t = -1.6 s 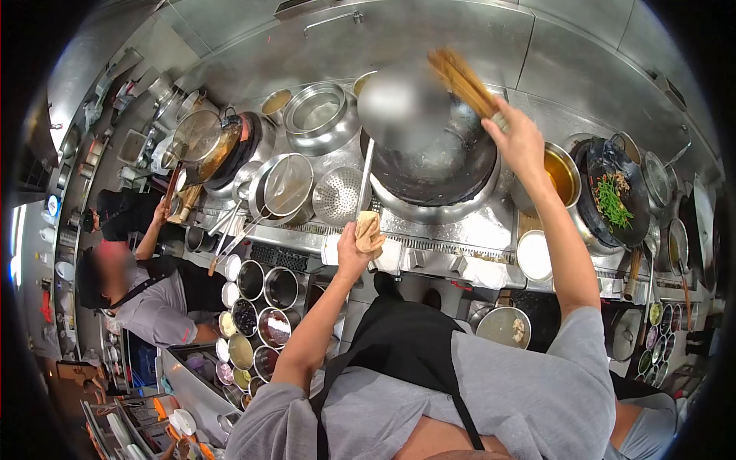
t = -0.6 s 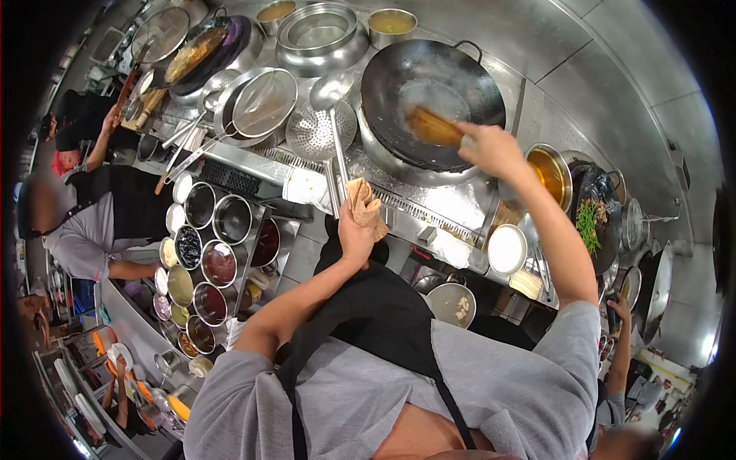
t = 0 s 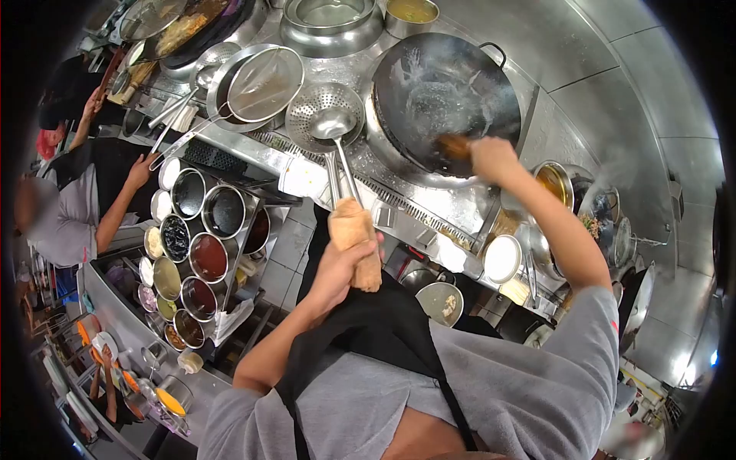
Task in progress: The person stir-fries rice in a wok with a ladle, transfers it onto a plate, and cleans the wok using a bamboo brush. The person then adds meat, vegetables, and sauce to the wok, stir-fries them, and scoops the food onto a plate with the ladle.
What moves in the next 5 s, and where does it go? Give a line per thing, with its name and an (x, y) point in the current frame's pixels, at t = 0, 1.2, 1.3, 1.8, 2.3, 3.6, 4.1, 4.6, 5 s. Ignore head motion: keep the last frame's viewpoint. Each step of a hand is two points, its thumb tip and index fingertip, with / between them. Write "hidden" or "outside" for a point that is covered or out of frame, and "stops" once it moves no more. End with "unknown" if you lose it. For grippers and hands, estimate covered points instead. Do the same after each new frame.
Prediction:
bamboo wok brush: (458, 147) (488, 96) (470, 69) (495, 106) (470, 185) (433, 68) (462, 69) (499, 106) (450, 148)
folded tan cloth: (354, 239) (428, 171) (429, 171) (349, 211) (335, 226) (414, 166) stops
left hand: (375, 244)/(374, 230) (410, 178)/(420, 160) (411, 179)/(422, 159) (359, 204)/(365, 198) (348, 215)/(348, 209) (422, 158)/(405, 159) (420, 156)/(404, 158) (422, 156)/(404, 157) (419, 155)/(400, 149)
right hand: (479, 152)/(474, 143) (496, 116)/(497, 106) (476, 87)/(477, 79) (495, 120)/(497, 109) (482, 206)/(480, 181) (436, 95)/(441, 87) (468, 88)/(468, 83) (505, 123)/(503, 111) (462, 165)/(456, 149)

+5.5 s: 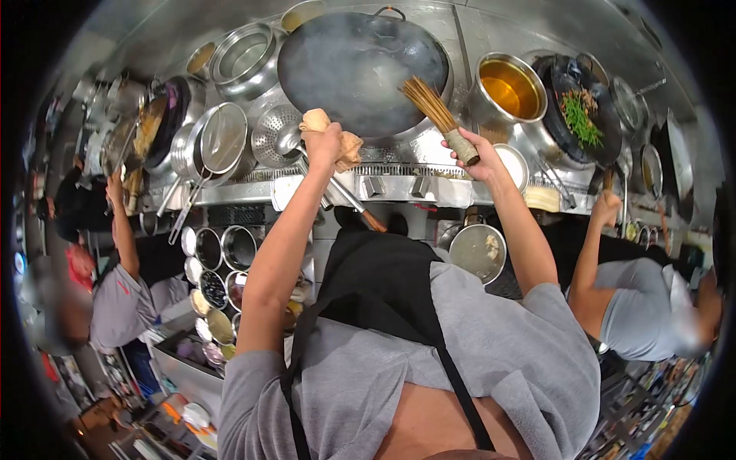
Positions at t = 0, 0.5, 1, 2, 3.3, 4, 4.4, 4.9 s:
bamboo wok brush: (438, 116) (430, 112) (415, 90) (446, 151) (444, 196) (450, 143) (421, 29) (410, 20)
folded tan cloth: (332, 137) (340, 88) (374, 61) (356, 128) (303, 305) (366, 121) (357, 125) (358, 127)
large black wok: (362, 75) (387, 56) (410, 37) (361, 71) (360, 108) (360, 69) (349, 66) (346, 66)
left hand: (332, 126)/(323, 125) (351, 83)/(316, 86) (391, 78)/(354, 62) (358, 114)/(361, 121) (309, 297)/(295, 279) (367, 130)/(360, 115) (360, 130)/(353, 116) (357, 134)/(351, 118)
right hand: (461, 129)/(448, 131) (436, 140)/(436, 112) (421, 112)/(426, 88) (441, 177)/(452, 157) (323, 262)/(321, 250) (446, 174)/(456, 171) (421, 38)/(437, 34) (429, 45)/(432, 24)

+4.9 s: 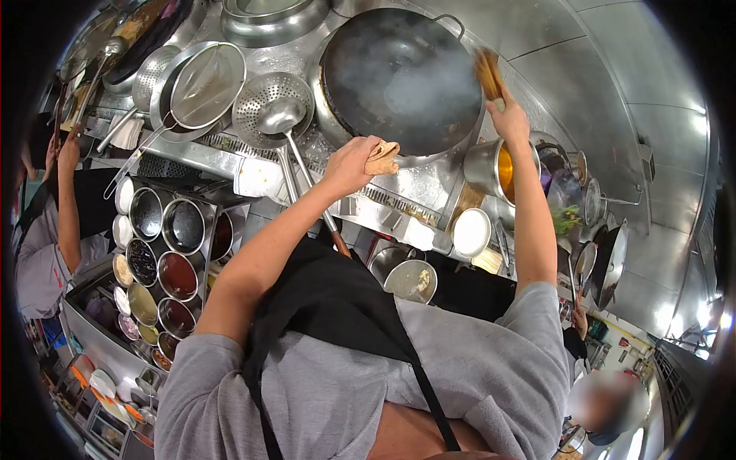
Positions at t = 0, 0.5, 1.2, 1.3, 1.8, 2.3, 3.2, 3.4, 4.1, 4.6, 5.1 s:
bamboo wok brush: (491, 80) (444, 80) (470, 81) (422, 88) (419, 135) (471, 86) (500, 107) (457, 178) (429, 201) stops
folded tan cloth: (382, 159) (382, 160) (384, 161) (384, 160) (390, 166) (390, 166) (248, 308) (251, 328) (266, 390) (279, 408) (288, 428)
left hand: (377, 165)/(379, 145) (374, 165)/(379, 146) (380, 169)/(382, 148) (380, 170)/(382, 149) (394, 179)/(388, 157) (392, 178)/(387, 159) (245, 301)/(246, 294) (245, 324)/(246, 319) (260, 386)/(256, 385) (273, 406)/(262, 408) (294, 442)/(284, 432)
right hand: (484, 107)/(498, 88) (457, 114)/(464, 92) (464, 98)/(482, 85) (433, 112)/(440, 95) (447, 148)/(441, 135) (472, 103)/(482, 91) (485, 138)/(502, 135) (447, 190)/(460, 185) (371, 251)/(372, 242) (302, 272)/(304, 268) (287, 426)/(277, 426)

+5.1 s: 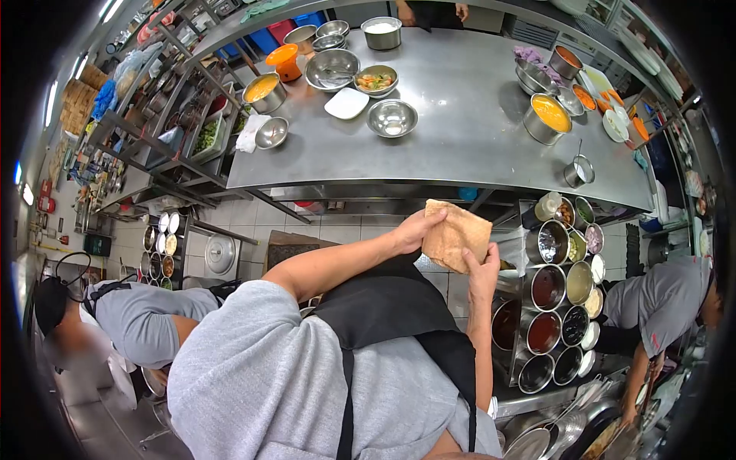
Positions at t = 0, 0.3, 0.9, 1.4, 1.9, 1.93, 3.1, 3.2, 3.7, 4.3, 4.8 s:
long steel ladle with wooden grip: (443, 430) (443, 430) (443, 430) (448, 425) outside outside outside outside (489, 409) (506, 349) (494, 396)
folded tan cloth: (455, 236) (459, 226) (516, 318) (474, 405) outside outside outside (439, 450) (479, 312) (446, 212) (477, 286)
left hand: (447, 210)/(455, 212) (474, 227)/(475, 224) (521, 331)/(520, 328) (469, 417)/(477, 411) outside outside outside (432, 458)/(439, 454) (490, 321)/(483, 319) (459, 213)/(457, 216) (488, 293)/(481, 297)
right hand: (459, 249)/(471, 240) (471, 259)/(476, 256) (466, 328)/(454, 331) (426, 401)/(421, 404) outside outside outside outside (450, 419)/(455, 418) (478, 348)/(484, 345) (448, 409)/(461, 405)

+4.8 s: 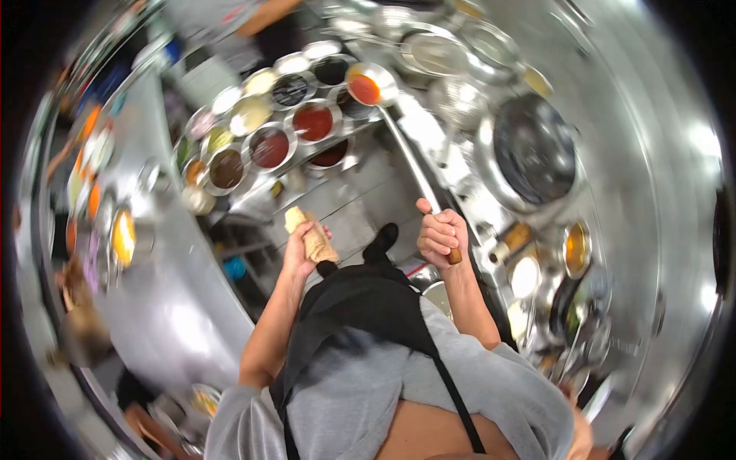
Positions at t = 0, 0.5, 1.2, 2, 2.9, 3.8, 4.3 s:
long steel ladle with wooden grip: (404, 149) (562, 178) (547, 78) (512, 43) (551, 227) (563, 293) (581, 247)
folded tan cloth: (311, 236) (401, 183) (442, 95) (453, 64) (471, 213) (485, 279) (452, 269)
left hand: (310, 223)/(317, 222) (406, 169)/(406, 174) (450, 89)/(449, 96) (464, 61)/(464, 69) (470, 220)/(476, 213) (489, 284)/(490, 278) (450, 269)/(461, 269)
right hand: (442, 216)/(433, 207) (536, 222)/(537, 219) (537, 90)/(538, 92) (509, 68)/(506, 66) (477, 283)/(478, 287) (495, 323)/(489, 315) (521, 320)/(514, 305)

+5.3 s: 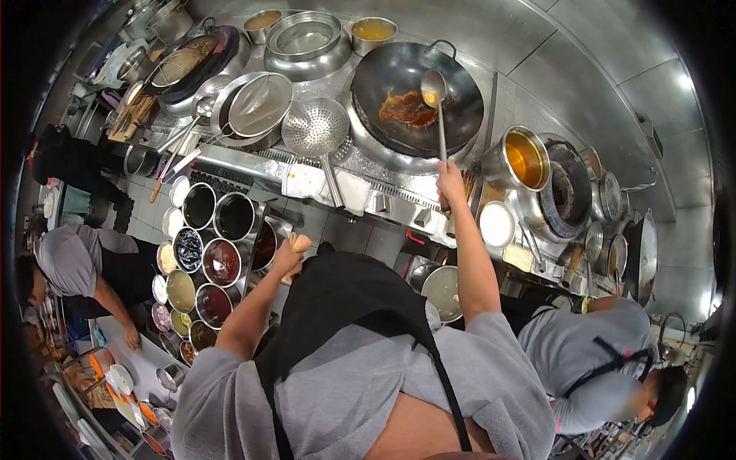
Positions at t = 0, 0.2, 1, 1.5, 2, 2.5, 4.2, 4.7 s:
long steel ladle with wooden grip: (442, 132) (442, 145) (441, 135) (430, 135) (428, 142) (429, 154) (231, 339) (231, 339)
folded tan cloth: (297, 251) (312, 236) (303, 238) (307, 228) (303, 227) (303, 230) (340, 459) outside
left hand: (302, 257)/(291, 246) (312, 246)/(304, 233) (302, 247)/(295, 231) (307, 237)/(301, 223) (305, 233)/(303, 223) (308, 236)/(304, 221) outside outside
right hand: (440, 162)/(439, 167) (447, 176)/(447, 178) (440, 172)/(447, 170) (428, 172)/(436, 167) (434, 180)/(432, 184) (438, 192)/(432, 193) (198, 359)/(197, 354) (170, 362)/(174, 359)

